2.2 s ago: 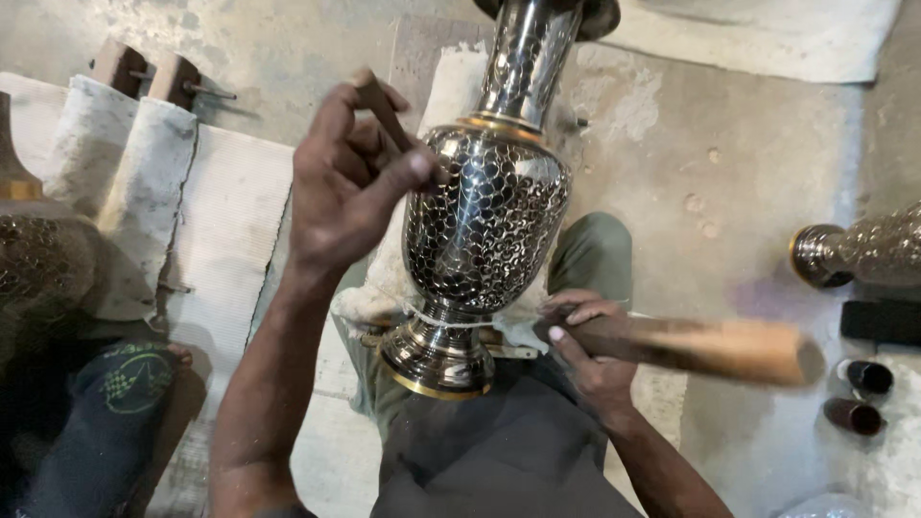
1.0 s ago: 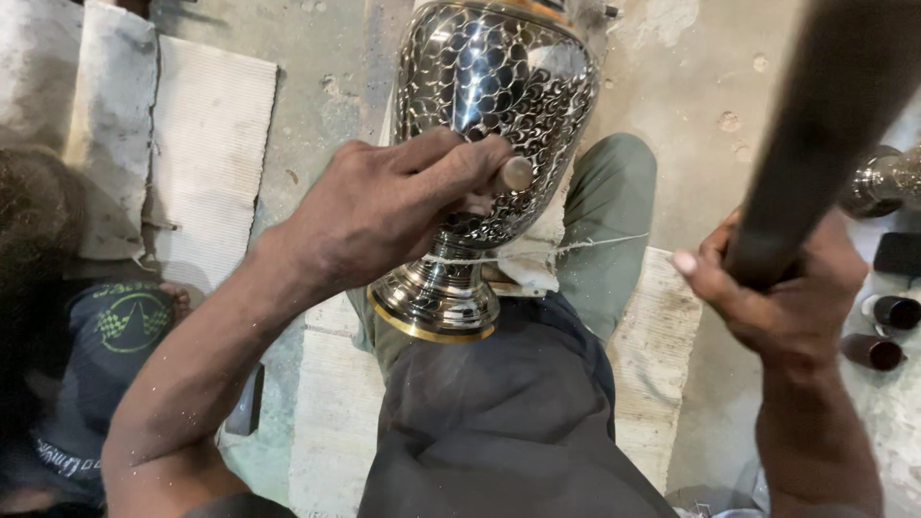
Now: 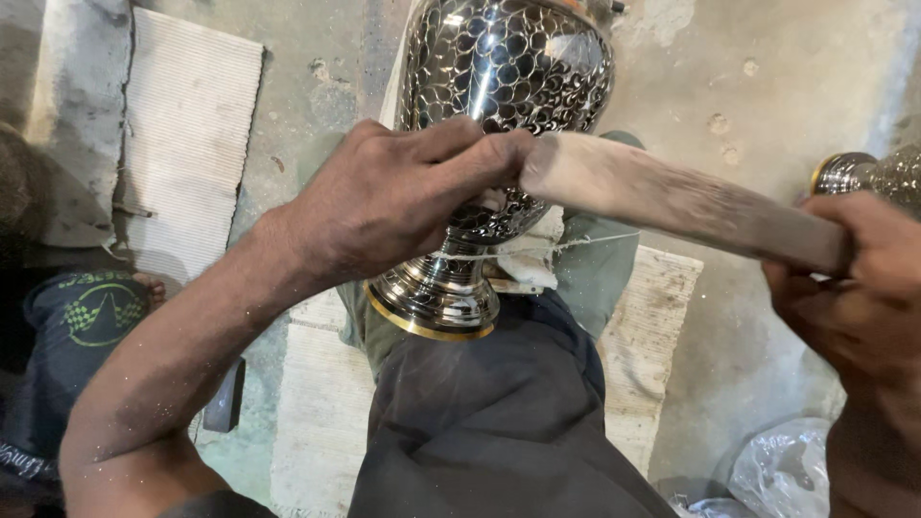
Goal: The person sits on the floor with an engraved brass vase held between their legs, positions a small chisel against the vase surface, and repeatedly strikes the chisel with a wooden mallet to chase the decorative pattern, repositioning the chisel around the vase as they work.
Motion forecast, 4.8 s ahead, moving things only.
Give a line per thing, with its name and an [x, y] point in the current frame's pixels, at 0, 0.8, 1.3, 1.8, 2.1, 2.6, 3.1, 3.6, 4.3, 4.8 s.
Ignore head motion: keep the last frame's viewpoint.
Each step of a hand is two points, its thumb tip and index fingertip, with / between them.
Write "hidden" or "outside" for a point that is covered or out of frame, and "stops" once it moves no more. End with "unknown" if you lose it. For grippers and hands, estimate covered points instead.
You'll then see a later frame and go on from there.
small metal chisel: hidden [552, 162] [556, 162] [560, 166] [564, 167] [577, 155] [584, 162] [587, 165] [578, 155] [591, 180]
wooden mallet stick: [684, 204] [858, 253] [866, 224] [828, 219] [777, 190] [886, 249] [865, 264] [863, 246] [874, 183] [821, 282]
left hand: [466, 170]/[528, 139] [478, 173]/[541, 128] [480, 177]/[552, 132] [496, 172]/[559, 134] [502, 168]/[567, 130] [506, 157]/[573, 135] [529, 161]/[592, 133] [531, 153]/[602, 143] [536, 165]/[589, 118] [537, 187]/[594, 144]
right hand: [750, 244]/[779, 233] [770, 238]/[800, 225] [770, 235]/[797, 227] [777, 231]/[789, 235] [781, 234]/[796, 233] [780, 235]/[804, 236] [773, 229]/[807, 221] [753, 225]/[774, 221] [751, 233]/[777, 219] [702, 248]/[727, 237]

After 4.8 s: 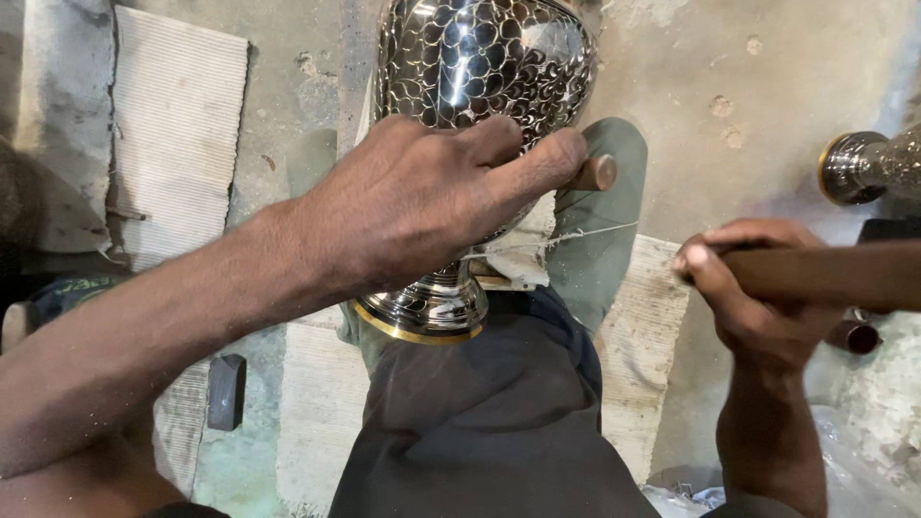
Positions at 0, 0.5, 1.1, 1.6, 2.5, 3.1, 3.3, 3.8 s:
small metal chisel: [578, 176] [581, 176] [580, 181] [566, 173] [590, 197] [594, 205] [596, 207] [600, 212]
wooden mallet stick: [820, 275] [816, 233] [810, 189] [823, 152] [807, 242] [744, 246] [652, 225] [695, 225]
left hand: [523, 183]/[580, 138] [517, 185]/[583, 145] [520, 190]/[589, 155] [501, 160]/[560, 151] [522, 175]/[587, 164] [526, 177]/[588, 161] [527, 174]/[590, 151] [539, 176]/[601, 159]
right hand: [698, 241]/[723, 229] [700, 241]/[722, 235] [682, 242]/[714, 232] [668, 243]/[689, 243] [660, 245]/[699, 231] [656, 243]/[671, 252] [645, 237]/[677, 237] [654, 253]/[666, 266]

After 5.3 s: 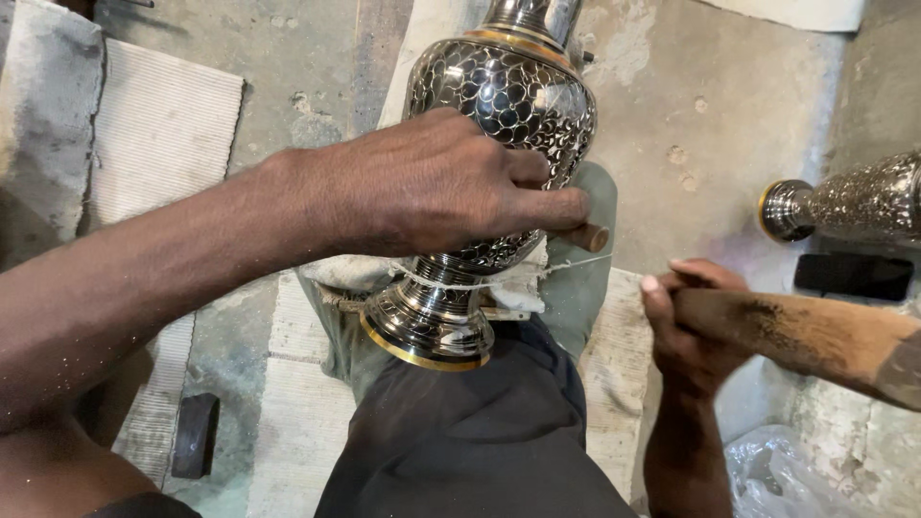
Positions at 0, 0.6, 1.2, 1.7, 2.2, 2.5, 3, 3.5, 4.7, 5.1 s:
small metal chisel: [574, 233] [581, 230] [587, 228] [588, 223] [589, 221] [589, 220] [591, 212] [589, 211] [592, 169] [592, 164]
wooden mallet stick: [806, 334] [815, 330] [759, 301] [703, 272] [699, 287] [697, 283] [772, 290] [663, 257] [701, 193] [815, 282]
left hand: [520, 205]/[585, 205] [539, 201]/[589, 194] [555, 204]/[596, 196] [544, 188]/[601, 189] [557, 192]/[609, 189] [555, 196]/[598, 188] [562, 188]/[614, 188] [555, 182]/[606, 182] [546, 152]/[611, 140] [540, 146]/[602, 135]
right hand: [648, 285]/[678, 277] [672, 281]/[695, 278] [680, 293]/[715, 275] [666, 287]/[687, 279] [660, 284]/[673, 286] [659, 285]/[672, 293] [656, 287]/[670, 289] [643, 295]/[669, 288] [655, 271]/[725, 238] [715, 280]/[763, 257]

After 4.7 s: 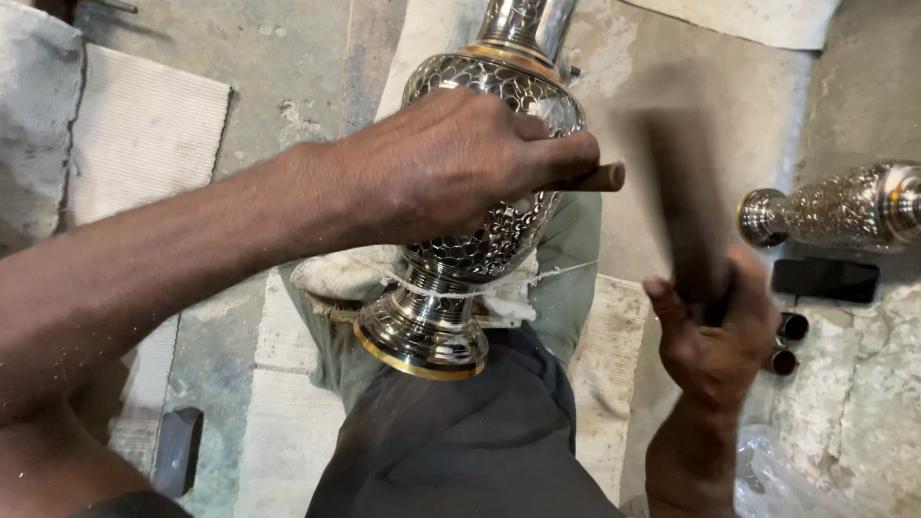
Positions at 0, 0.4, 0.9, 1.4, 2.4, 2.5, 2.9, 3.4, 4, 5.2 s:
small metal chisel: [581, 180] [582, 175] [583, 188] [584, 188] [593, 193] [596, 192] [595, 198] [596, 209] [596, 220] [588, 163]
wooden mallet stick: [684, 201] [793, 288] [798, 302] [780, 246] [815, 283] [704, 274] [721, 270] [781, 279] [799, 296] [826, 266]
left hand: [537, 162]/[600, 152] [531, 156]/[592, 147] [508, 168]/[584, 157] [536, 159]/[579, 159] [555, 163]/[611, 161] [563, 167]/[603, 159] [558, 164]/[608, 159] [570, 177]/[620, 182] [564, 187]/[606, 186] [554, 144]/[591, 138]
right hand: [642, 277]/[707, 245] [699, 286]/[744, 264] [698, 289]/[756, 268] [661, 285]/[708, 267] [662, 292]/[715, 276] [643, 295]/[688, 271] [636, 291]/[666, 280] [639, 283]/[696, 267] [639, 292]/[701, 275] [693, 281]/[790, 239]

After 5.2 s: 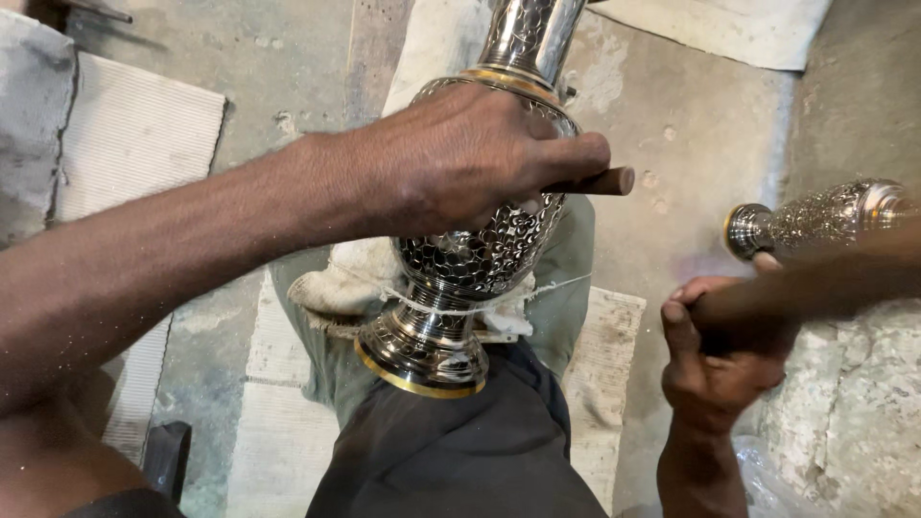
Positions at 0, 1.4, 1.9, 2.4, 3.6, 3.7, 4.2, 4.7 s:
small metal chisel: [584, 183] [447, 188] [504, 237] hidden hidden [493, 246] stops
wooden mallet stick: [813, 285] [660, 225] [622, 210] [576, 246] [550, 251] [617, 270] [611, 267] [563, 257]
left hand: [551, 164]/[587, 159] [467, 210]/[453, 173] [456, 256]/[501, 205] [436, 257]/[489, 207] [455, 256]/[491, 228] [456, 253]/[494, 230] [444, 257]/[479, 231] [435, 257]/[471, 219]
right hand: [685, 298]/[779, 257] [620, 303]/[669, 252] [641, 292]/[694, 245] [634, 290]/[670, 248] [612, 307]/[650, 268] [629, 316]/[685, 274] [618, 309]/[663, 267] [639, 304]/[685, 265]

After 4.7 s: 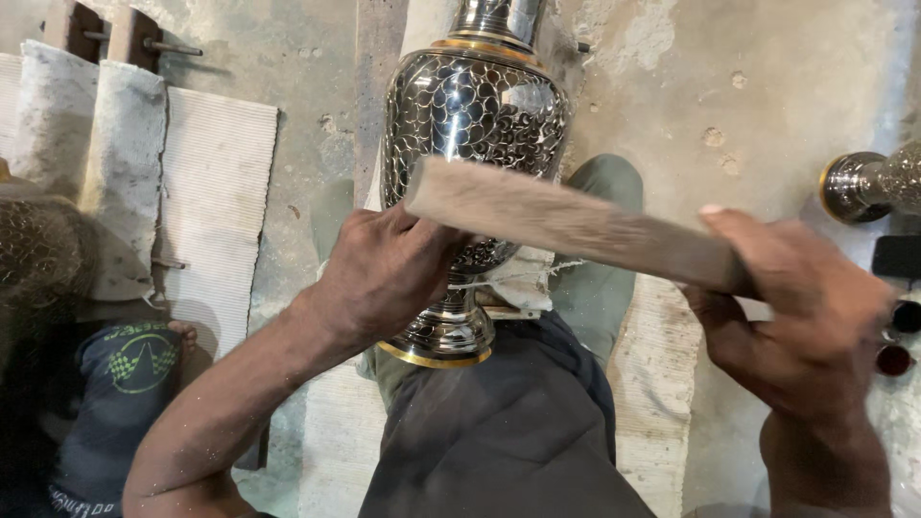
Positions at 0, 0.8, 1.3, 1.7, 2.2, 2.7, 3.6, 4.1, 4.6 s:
small metal chisel: [503, 222] [497, 214] [507, 219] [503, 218] [506, 227] [512, 224] [520, 219] [424, 248] [418, 229]
wooden mallet stick: [583, 227] [755, 217] [805, 254] [607, 218] [794, 215] [650, 238] [639, 233] [583, 306] [421, 311]
left hand: [451, 236]/[475, 194] [466, 230]/[489, 197] [472, 233]/[495, 200] [459, 224]/[497, 194] [461, 235]/[496, 195] [469, 236]/[499, 196] [473, 238]/[507, 192] [450, 249]/[433, 219] [461, 260]/[446, 225]
right hand: [674, 274]/[719, 226] [652, 274]/[689, 240] [661, 272]/[721, 213] [673, 290]/[713, 242] [687, 278]/[718, 261] [690, 265]/[713, 245] [673, 284]/[691, 252] [524, 312]/[529, 285] [635, 262]/[646, 214]

